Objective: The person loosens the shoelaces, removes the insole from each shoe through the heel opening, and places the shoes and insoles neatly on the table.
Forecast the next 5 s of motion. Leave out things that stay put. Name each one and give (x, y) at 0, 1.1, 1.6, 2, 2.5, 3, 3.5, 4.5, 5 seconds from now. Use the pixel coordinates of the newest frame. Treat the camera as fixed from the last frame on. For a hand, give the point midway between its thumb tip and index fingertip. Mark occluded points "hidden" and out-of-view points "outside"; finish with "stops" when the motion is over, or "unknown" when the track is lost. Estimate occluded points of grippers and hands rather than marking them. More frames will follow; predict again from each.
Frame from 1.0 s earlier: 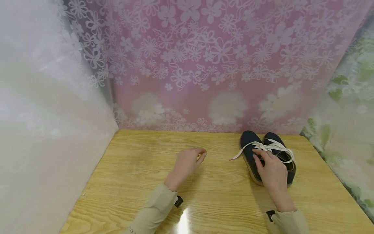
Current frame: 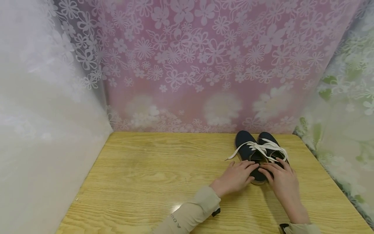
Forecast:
navy sneaker with white laces: (251, 156) (244, 158) (239, 160) (239, 160) (239, 160) (235, 163) (229, 167) (229, 165) (224, 166)
left hand: (260, 171) (244, 167) (237, 168) (237, 167) (240, 171) (232, 172) (220, 175) (224, 164) (218, 163)
right hand: (264, 168) (247, 168) (240, 170) (246, 160) (253, 152) (250, 156) (244, 161) (241, 153) (238, 155)

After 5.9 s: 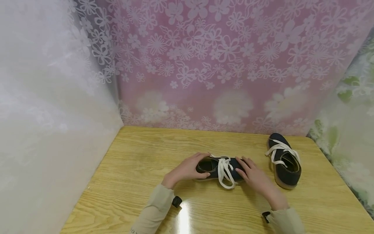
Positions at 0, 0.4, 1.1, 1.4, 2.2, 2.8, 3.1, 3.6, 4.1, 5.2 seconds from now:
navy sneaker with white laces: (221, 169) (218, 170) (214, 171) (212, 172) (209, 172) (204, 172) stops
left hand: (214, 164) (211, 164) (209, 165) (206, 165) (204, 165) (199, 165) (200, 160) (212, 161) (210, 165) (213, 158)
right hand: (239, 164) (237, 165) (234, 167) (232, 169) (222, 170) (216, 169) (216, 169) unknown

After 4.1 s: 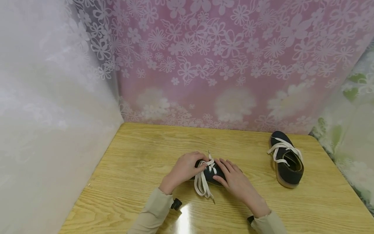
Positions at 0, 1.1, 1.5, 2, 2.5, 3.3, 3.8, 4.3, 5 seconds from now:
left hand: (212, 164) (215, 157) (217, 163) (214, 161) (214, 155) (215, 162) (214, 159) (215, 156) (211, 162)

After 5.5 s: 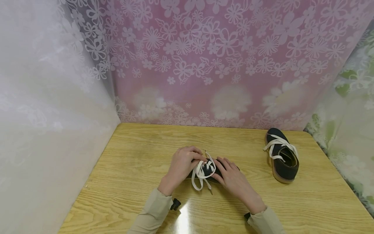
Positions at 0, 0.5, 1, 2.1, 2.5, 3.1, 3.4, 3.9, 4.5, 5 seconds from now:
left hand: (208, 160) (208, 154) (210, 152) (208, 155) (209, 154) (210, 158) (209, 157) (206, 150) (211, 161) (209, 158)

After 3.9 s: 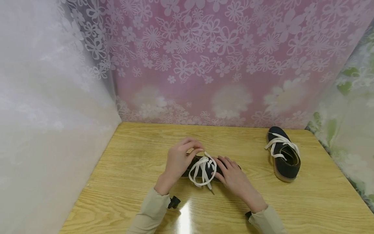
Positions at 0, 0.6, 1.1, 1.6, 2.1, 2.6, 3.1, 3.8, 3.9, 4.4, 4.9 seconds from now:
left hand: (207, 149) (212, 160) (210, 157) (211, 152) (213, 153) (208, 160) (206, 150) (205, 151) (205, 156) (207, 161) (213, 171)

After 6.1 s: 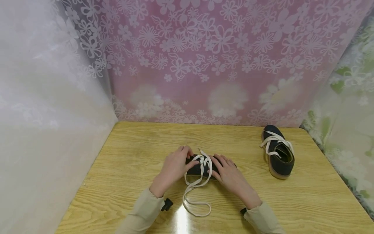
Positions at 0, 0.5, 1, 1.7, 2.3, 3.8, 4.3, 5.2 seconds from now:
left hand: (199, 163) (189, 146) (199, 131) (201, 159) (195, 139) (206, 158) (203, 152) (204, 149)

